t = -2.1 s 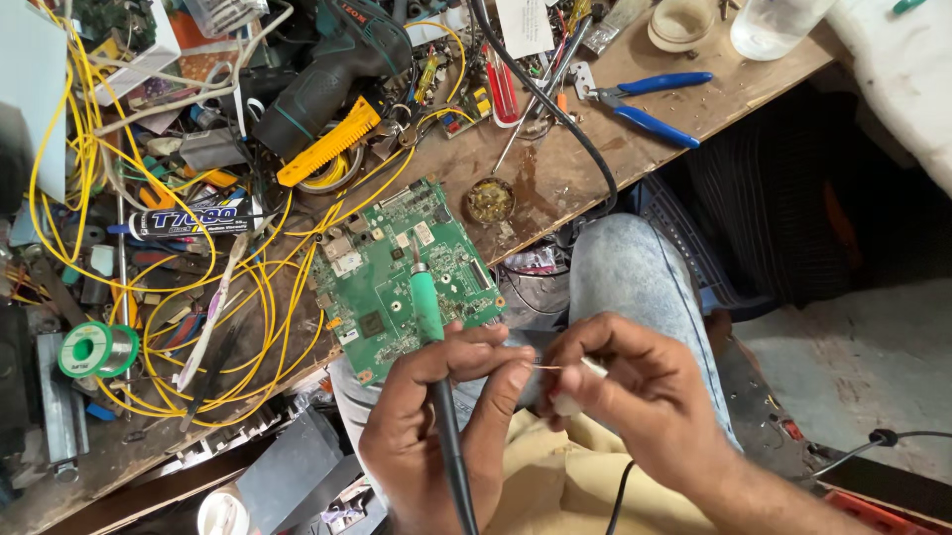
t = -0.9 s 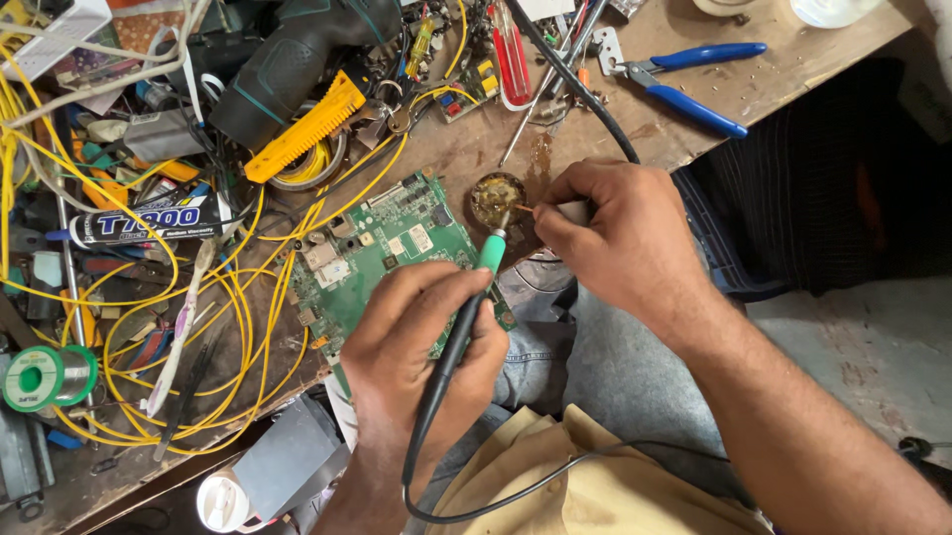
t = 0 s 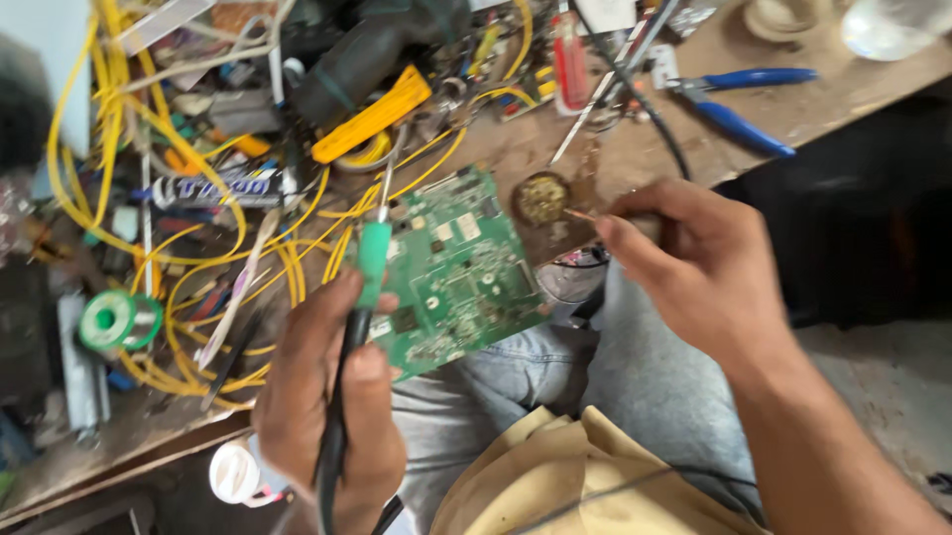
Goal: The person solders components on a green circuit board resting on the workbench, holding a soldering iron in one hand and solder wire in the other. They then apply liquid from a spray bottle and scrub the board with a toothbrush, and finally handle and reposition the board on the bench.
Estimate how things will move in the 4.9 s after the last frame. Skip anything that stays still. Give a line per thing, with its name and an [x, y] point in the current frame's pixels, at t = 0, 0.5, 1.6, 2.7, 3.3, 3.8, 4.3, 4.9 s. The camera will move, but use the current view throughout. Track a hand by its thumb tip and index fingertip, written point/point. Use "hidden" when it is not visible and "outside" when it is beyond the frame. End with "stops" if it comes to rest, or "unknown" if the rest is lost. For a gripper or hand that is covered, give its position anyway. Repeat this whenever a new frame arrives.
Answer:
soldering iron with green and black handle: [359, 320] [355, 463] [382, 436] [382, 433] [388, 430] [379, 435] [387, 433] [388, 435]
small white spool of copper solder wick: [637, 227] [504, 367] [472, 337] stops
left hand: [372, 341]/[345, 292] [380, 447]/[343, 427] [401, 417]/[374, 400] [399, 419]/[378, 398] [405, 418]/[382, 396] [397, 420]/[375, 399] [405, 419]/[381, 397] [407, 420]/[382, 399]
right hand: [605, 227]/[609, 224] [471, 371]/[475, 352] [452, 341]/[463, 335] [452, 341]/[466, 333] stops

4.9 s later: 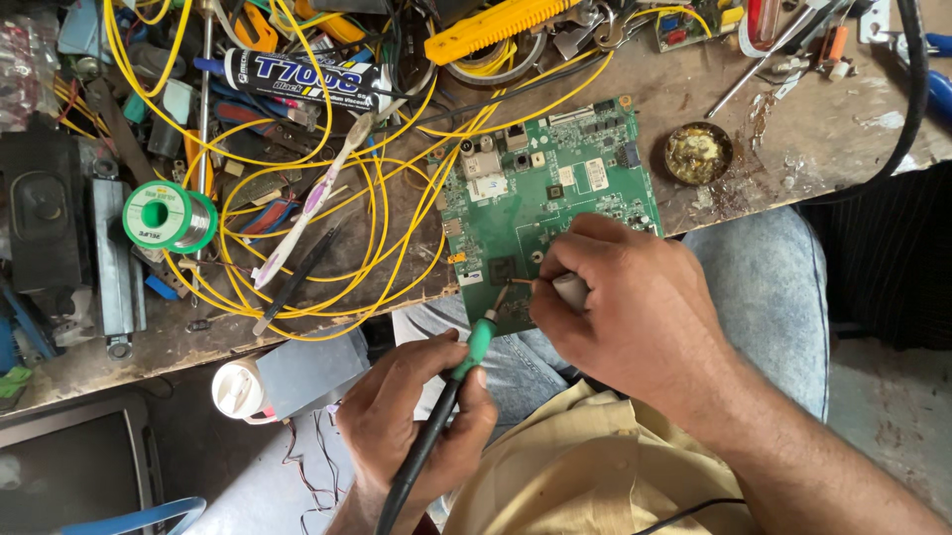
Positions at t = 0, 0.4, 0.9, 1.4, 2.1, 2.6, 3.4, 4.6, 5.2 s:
small white spool of copper solder wick: [568, 288] [570, 288] [568, 285] [569, 290] [563, 295] [554, 298] [563, 291] [544, 293] [559, 289]
right hand: [542, 289]/[556, 282] [544, 292]/[559, 281] [542, 288]/[555, 277] [542, 288]/[557, 280] [536, 295]/[552, 285] [527, 298]/[546, 289] [537, 292]/[556, 281] [520, 291]/[538, 285] [530, 288]/[546, 278]

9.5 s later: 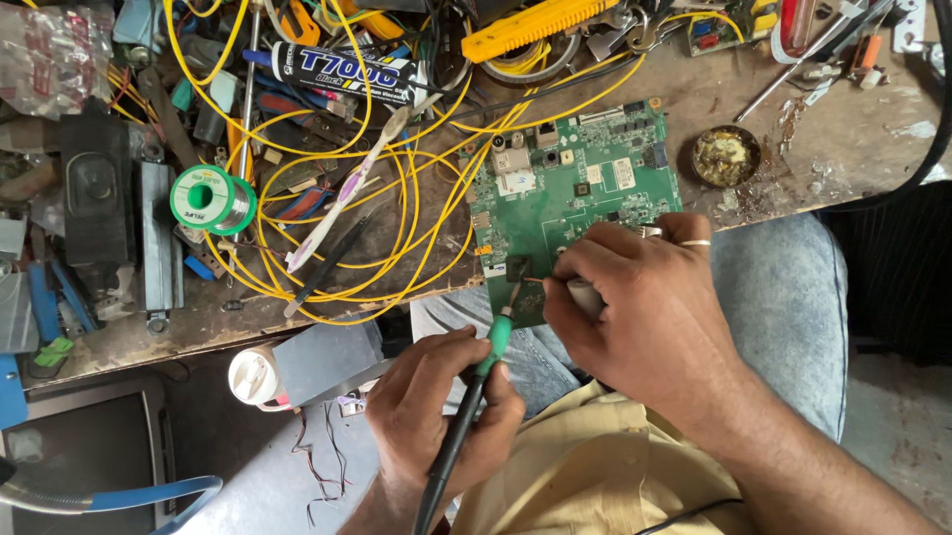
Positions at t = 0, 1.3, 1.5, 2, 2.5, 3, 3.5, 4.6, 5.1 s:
soldering iron with green and black handle: [478, 380] [473, 375] [482, 373] [471, 373] [479, 371] [472, 367] [472, 363] [461, 367] [477, 365]
small white spool of copper solder wick: [583, 296] [578, 289] [586, 288] [573, 287] [584, 285] [574, 281] [571, 277] [574, 281] [581, 279]
left hand: [496, 368]/[477, 340] [491, 362]/[474, 337] [501, 361]/[481, 334] [489, 357]/[471, 334] [496, 357]/[479, 331] [489, 350]/[473, 328] [491, 349]/[472, 325] [481, 349]/[460, 328] [495, 350]/[477, 326]
right hand: [553, 292]/[570, 289] [547, 287]/[566, 281] [556, 283]/[574, 280] [543, 284]/[560, 281] [555, 282]/[572, 279] [546, 277]/[565, 278] [541, 269]/[560, 270] [543, 276]/[564, 274] [549, 278]/[566, 275]

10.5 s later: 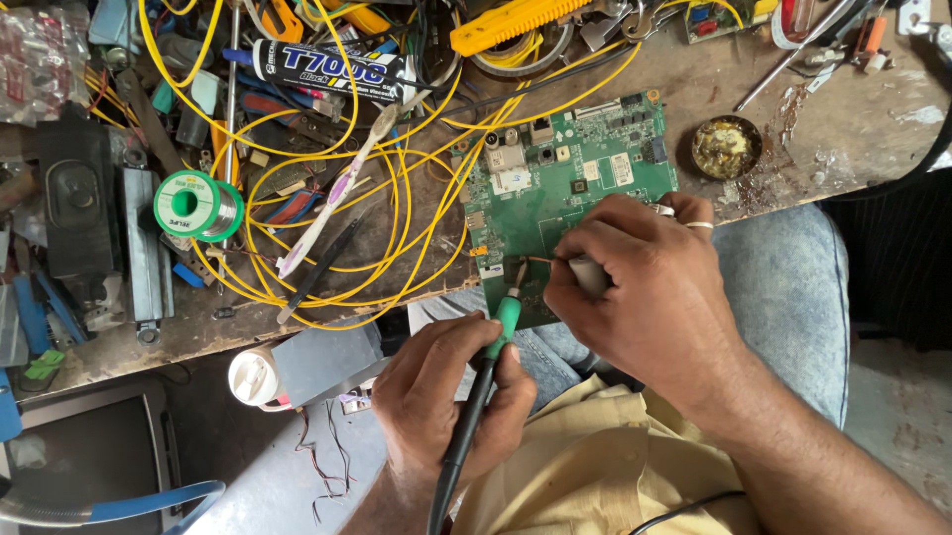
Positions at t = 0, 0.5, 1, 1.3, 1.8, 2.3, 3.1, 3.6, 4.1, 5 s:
soldering iron with green and black handle: [488, 363] [487, 364] [485, 362] [479, 366] [480, 367] [475, 370] [478, 374] [471, 376] [484, 380] [480, 384]
small white spool of copper solder wick: [588, 275] [587, 276] [585, 273] [580, 279] [579, 280] [574, 283] [576, 285] [569, 287] [585, 291] [580, 294]
left hand: [503, 349]/[489, 320] [504, 350]/[487, 321] [501, 346]/[487, 318] [498, 350]/[482, 325] [497, 352]/[482, 327] [492, 354]/[476, 329] [496, 357]/[477, 331] [489, 361]/[471, 335] [500, 363]/[486, 336] [499, 369]/[480, 340]
right hand: [558, 274]/[570, 261] [556, 273]/[567, 260] [556, 273]/[567, 260] [550, 280]/[564, 269] [551, 280]/[562, 268] [546, 286]/[557, 274] [549, 287]/[560, 275] [543, 287]/[553, 277] [558, 292]/[569, 283] [551, 291]/[562, 282]

